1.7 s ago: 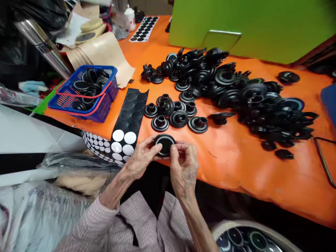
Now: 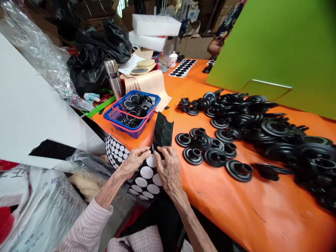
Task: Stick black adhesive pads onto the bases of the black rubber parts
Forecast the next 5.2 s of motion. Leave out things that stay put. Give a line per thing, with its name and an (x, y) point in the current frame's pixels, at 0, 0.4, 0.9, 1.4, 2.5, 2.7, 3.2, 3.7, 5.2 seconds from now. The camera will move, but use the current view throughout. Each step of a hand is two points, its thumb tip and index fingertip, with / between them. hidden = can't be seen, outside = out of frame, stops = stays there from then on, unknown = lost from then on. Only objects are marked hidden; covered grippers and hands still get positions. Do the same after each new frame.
black adhesive pad sheet with white circles: (153, 158) (160, 149) (160, 149) (160, 149) (160, 149) (160, 149) (160, 149) (160, 149) (162, 156)
round black rubber part: (193, 155) (193, 155) (198, 156) (201, 166) (196, 175) (195, 174) (191, 174) (153, 125) hidden
round black adhesive pad: hidden (169, 163) (215, 182) (218, 188) (198, 175) (197, 175) (192, 175) (153, 124) hidden
left hand: (152, 152)/(154, 154) (168, 159)/(163, 162) (201, 159)/(203, 149) (198, 160)/(198, 159) (193, 169)/(196, 163) (194, 169)/(197, 164) (195, 174)/(189, 164) (154, 120)/(152, 113) (163, 151)/(165, 143)
right hand: (157, 150)/(155, 150) (173, 170)/(167, 163) (226, 185)/(220, 189) (232, 191)/(229, 193) (209, 177)/(204, 182) (208, 177)/(203, 181) (202, 177)/(200, 181) (158, 120)/(160, 128) (171, 161)/(171, 158)

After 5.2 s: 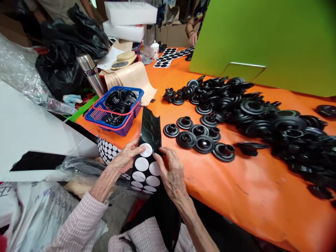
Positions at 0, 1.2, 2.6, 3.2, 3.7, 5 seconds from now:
round black rubber part: (171, 130) (171, 130) (172, 162) (171, 163) (166, 162) (104, 112)
round black adhesive pad: hidden (179, 155) (173, 162) (171, 162) (166, 163) (104, 112)
left hand: (148, 146)/(151, 137) (180, 147)/(178, 149) (174, 169)/(176, 154) (171, 165)/(175, 155) (168, 163)/(165, 154) (146, 144)/(143, 146)
right hand: (158, 154)/(157, 151) (188, 156)/(185, 159) (185, 163)/(181, 169) (184, 163)/(182, 169) (177, 164)/(175, 168) (148, 149)/(148, 141)

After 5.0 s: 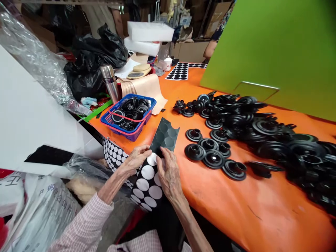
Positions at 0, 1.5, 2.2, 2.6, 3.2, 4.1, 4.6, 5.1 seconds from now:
round black rubber part: (195, 152) (192, 156) (184, 173) (184, 173) (179, 171) (138, 106) (149, 99) (149, 99)
round black adhesive pad: hidden (215, 182) (188, 175) (186, 174) (182, 173) (135, 103) hidden hidden
left hand: (156, 151)/(153, 153) (198, 152)/(196, 148) (182, 166)/(190, 167) (182, 167)/(191, 167) (185, 172)/(186, 165) (131, 102)/(129, 98) (155, 152)/(149, 140) (169, 152)/(168, 149)
right hand: (158, 157)/(157, 148) (223, 188)/(218, 186) (200, 176)/(195, 182) (198, 175)/(194, 181) (193, 174)/(191, 179) (138, 102)/(143, 107) (169, 168)/(171, 157) (173, 156)/(174, 152)

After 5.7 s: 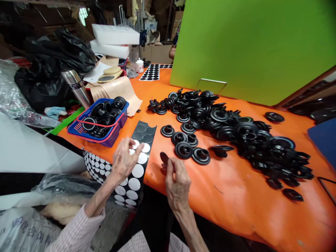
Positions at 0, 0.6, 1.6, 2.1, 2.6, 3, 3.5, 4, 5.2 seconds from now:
round black rubber part: (183, 150) (187, 150) (170, 167) (169, 169) (167, 169) (163, 169) (140, 155) hidden hidden
round black adhesive pad: (164, 158) (205, 177) (174, 169) (170, 169) (167, 169) (163, 169) (139, 155) hidden hidden
left hand: (144, 147)/(138, 145) (188, 154)/(190, 148) (168, 166)/(173, 160) (166, 168)/(173, 163) (166, 167)/(169, 162) (164, 167)/(164, 161) (138, 150)/(142, 146) (121, 145)/(119, 144) (143, 136)/(141, 136)
right hand: (169, 161)/(164, 161) (216, 178)/(212, 181) (184, 168)/(180, 173) (178, 168)/(175, 172) (175, 168)/(174, 172) (171, 169)/(168, 172) (145, 152)/(148, 159) (143, 138)/(144, 137) (169, 134)/(165, 137)

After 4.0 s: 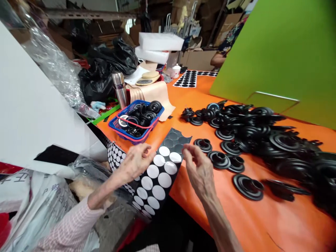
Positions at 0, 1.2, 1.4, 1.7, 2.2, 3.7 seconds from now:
black adhesive pad sheet with white circles: (163, 167) (172, 170) (178, 164) stops
round black rubber part: (219, 160) (219, 160) (219, 160) (219, 160) (218, 171) (200, 189)
round black adhesive pad: hidden (203, 150) (192, 171) (226, 187) (235, 210) (198, 189)
left hand: (155, 149)/(152, 147) (178, 145)/(175, 145) (203, 168)/(193, 171) (224, 173)/(218, 170) (228, 164)/(225, 165) (208, 192)/(207, 181)
right hand: (181, 147)/(179, 146) (213, 150)/(204, 152) (204, 179)/(198, 171) (246, 193)/(239, 198) (265, 227)/(255, 208) (218, 194)/(215, 198)

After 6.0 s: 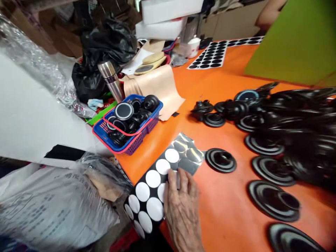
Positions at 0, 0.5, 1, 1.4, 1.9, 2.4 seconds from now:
black adhesive pad sheet with white circles: (162, 182) (153, 181) (159, 182) (164, 189) (162, 178) (165, 181)
round black adhesive pad: hidden hidden hidden hidden (215, 188) (228, 197)
right hand: (171, 186)/(167, 170) (172, 178)/(172, 169) (186, 180)/(188, 165) (189, 175)/(191, 166) (227, 195)/(212, 191) (245, 208)/(234, 208)

